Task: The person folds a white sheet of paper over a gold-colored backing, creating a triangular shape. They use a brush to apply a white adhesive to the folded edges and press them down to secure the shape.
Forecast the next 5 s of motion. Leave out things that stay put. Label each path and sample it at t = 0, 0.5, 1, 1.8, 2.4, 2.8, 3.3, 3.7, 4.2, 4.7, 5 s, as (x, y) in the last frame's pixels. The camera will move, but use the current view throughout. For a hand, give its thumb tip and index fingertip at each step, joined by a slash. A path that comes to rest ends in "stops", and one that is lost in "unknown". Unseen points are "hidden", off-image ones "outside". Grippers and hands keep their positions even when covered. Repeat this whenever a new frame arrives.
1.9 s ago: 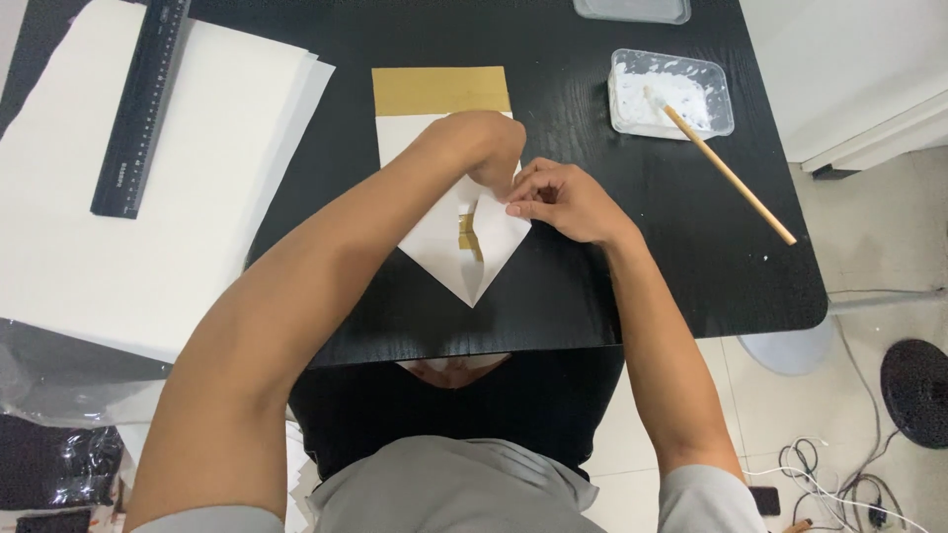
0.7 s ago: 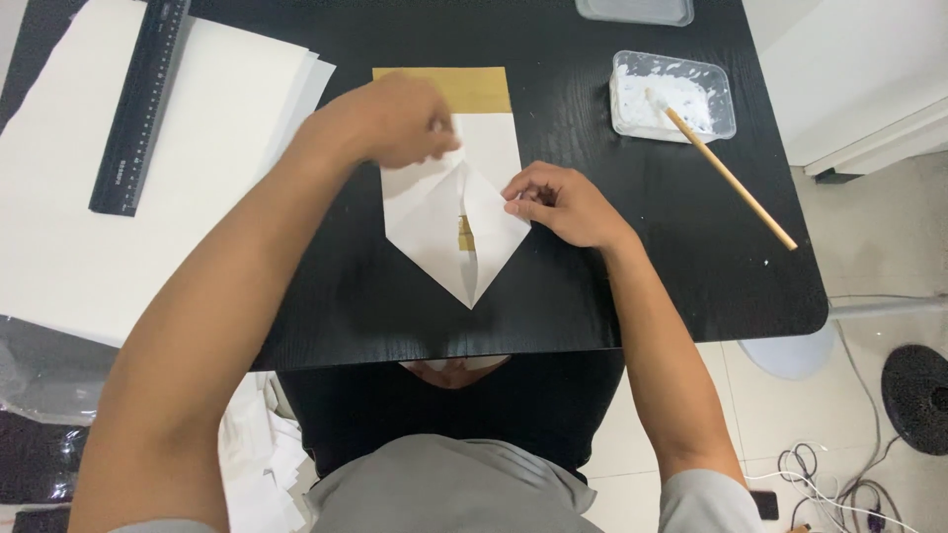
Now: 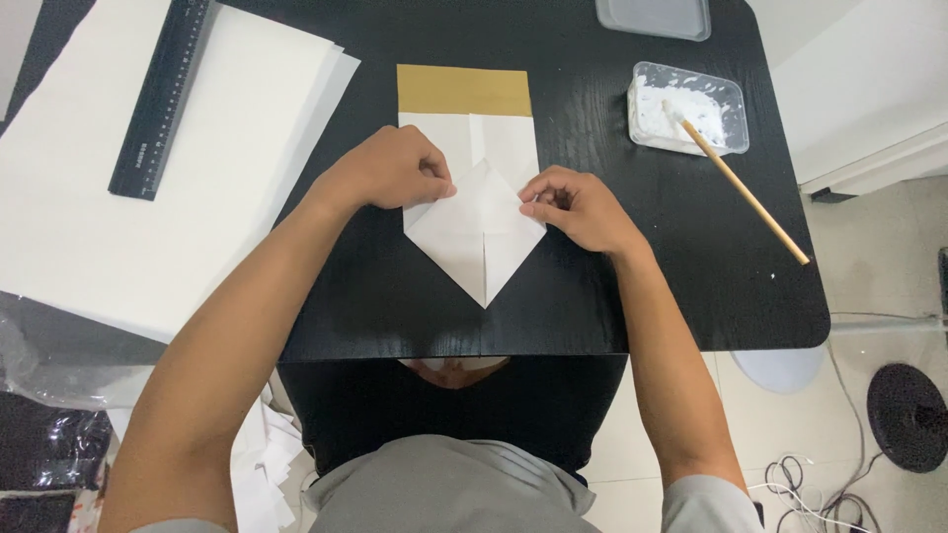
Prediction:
left hand: (445, 187)/(448, 186) (467, 170)/(470, 171) (477, 165)/(484, 163) (444, 194)/(449, 180) (439, 219)/(448, 205) (439, 219)/(449, 213) (436, 216)/(437, 212) (438, 220)/(442, 207) (445, 239)/(446, 216) (464, 325)/(470, 265) (467, 332)/(470, 269)
right hand: (526, 209)/(520, 200) (525, 209)/(519, 200) (501, 165)/(496, 158) (528, 204)/(526, 189) (513, 223)/(502, 207) (522, 217)/(513, 210) (526, 216)/(522, 209) stops

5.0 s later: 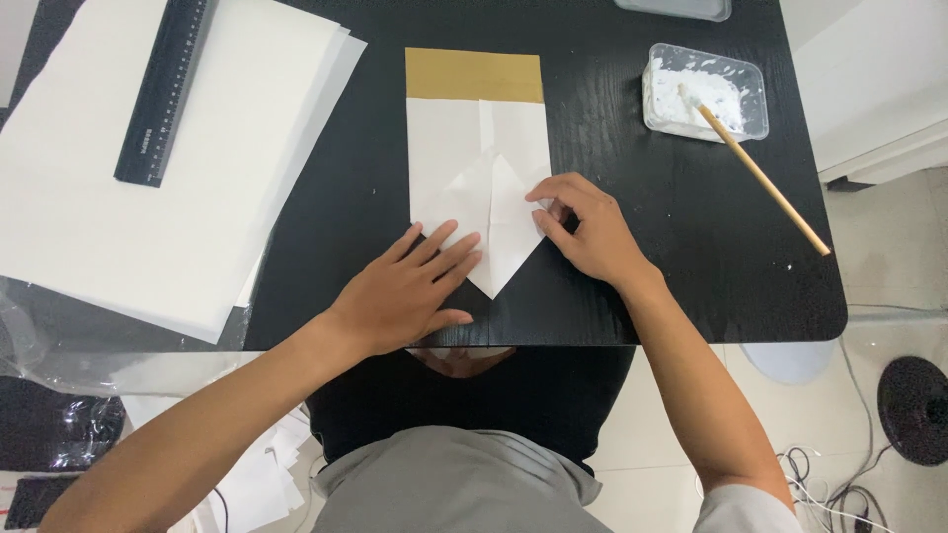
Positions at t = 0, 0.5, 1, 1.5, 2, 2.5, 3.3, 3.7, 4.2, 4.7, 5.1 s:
left hand: (474, 322)/(477, 258) (491, 315)/(498, 242) (480, 371)/(483, 295) (453, 186)/(456, 166) (457, 177)/(462, 165) (475, 153)/(479, 153) (493, 139)/(499, 140) (492, 160)/(507, 146) (495, 156)/(508, 150) (492, 150)/(498, 140) (499, 151)/(490, 145)

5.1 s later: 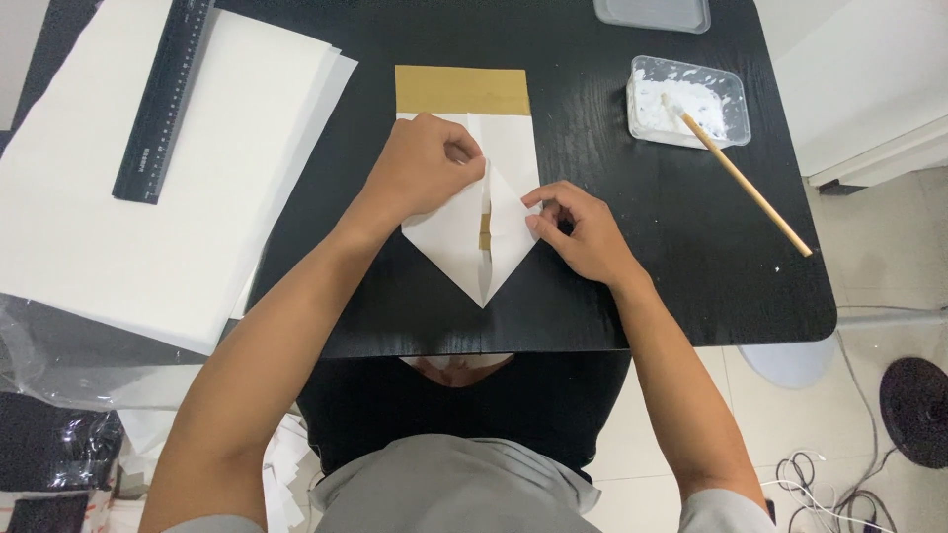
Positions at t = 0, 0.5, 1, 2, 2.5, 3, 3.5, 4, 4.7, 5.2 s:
left hand: (486, 160)/(478, 155) (476, 155)/(472, 153) (472, 159)/(474, 153) (465, 162)/(473, 154) (466, 158)/(478, 159) (468, 160)/(479, 159) (471, 156)/(480, 158) (475, 156)/(484, 159) (464, 160)/(473, 148) (431, 201)/(439, 190)
right hand: (530, 216)/(524, 202) (528, 213)/(522, 196) (492, 169)/(491, 148) (483, 162)/(484, 155) (487, 163)/(485, 153) (486, 162)/(487, 153) (491, 158)/(490, 151) (497, 169)/(490, 165) (508, 167)/(502, 160) (523, 208)/(516, 203)

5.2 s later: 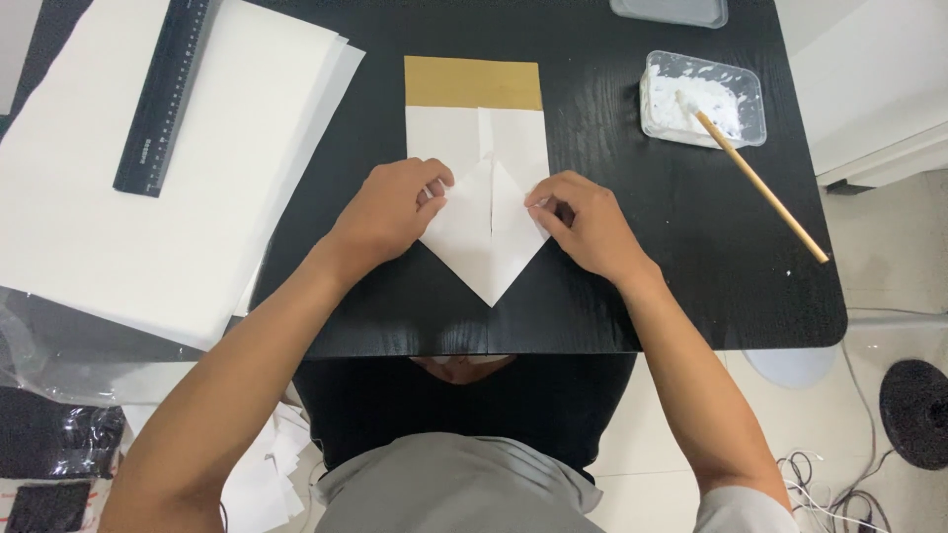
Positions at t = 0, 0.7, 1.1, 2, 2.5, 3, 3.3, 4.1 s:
left hand: (440, 200)/(449, 188) (453, 187)/(465, 170) (448, 193)/(455, 184) (448, 209)/(455, 196) (449, 199)/(461, 182) (463, 252)/(471, 235) (472, 255)/(489, 224) (473, 295)/(473, 286)
right hand: (535, 208)/(528, 203) (514, 183)/(507, 169) (525, 206)/(516, 190) (526, 212)/(524, 199) (528, 205)/(528, 184) (532, 210)/(532, 189) (533, 204)/(531, 185) (533, 208)/(531, 194)

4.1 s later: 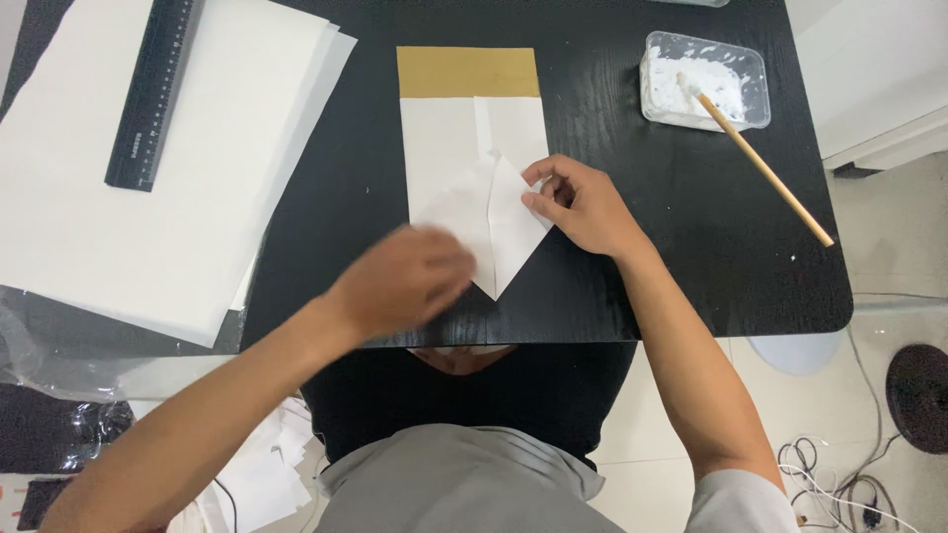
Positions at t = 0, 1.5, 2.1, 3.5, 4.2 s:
left hand: (469, 285)/(469, 276) (449, 200)/(455, 200) (445, 215)/(456, 220) (453, 189)/(462, 177) (450, 192)/(465, 188)
right hand: (530, 195)/(528, 181) (526, 203)/(517, 199) (532, 231)/(512, 227) (522, 190)/(518, 180) (523, 195)/(511, 188)

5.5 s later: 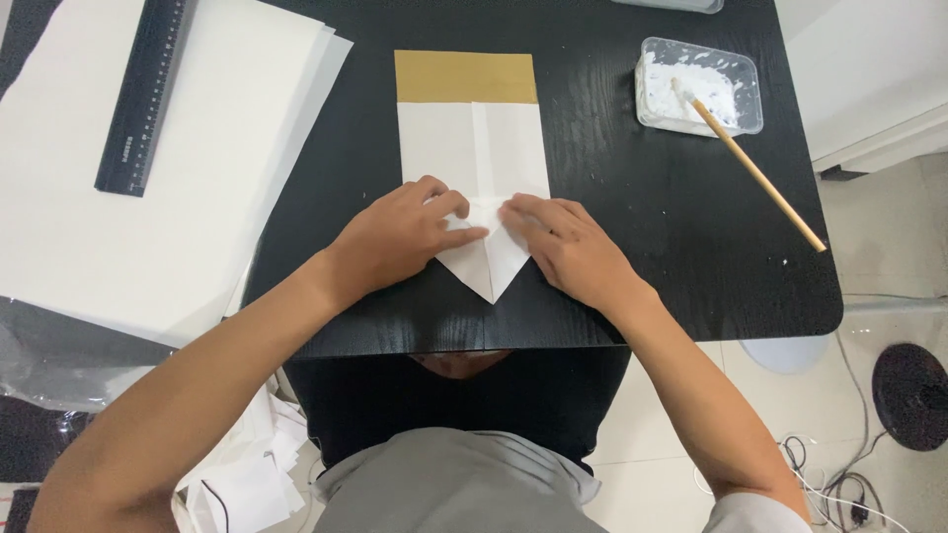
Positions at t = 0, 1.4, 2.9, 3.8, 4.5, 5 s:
folded white and gold paper bag: (476, 167) (487, 137) (483, 137) stops
wooden-handled glue brush: (748, 164) (797, 64) (623, 242) (613, 242) (606, 245) (611, 237)
left hand: (443, 231)/(468, 236) (460, 175)/(468, 167) (454, 178)/(470, 153) stops
right hand: (525, 237)/(508, 229) (762, 63)/(753, 73) (613, 228)/(606, 228) (598, 231)/(602, 235) (590, 232)/(594, 237) (601, 225)/(602, 230)

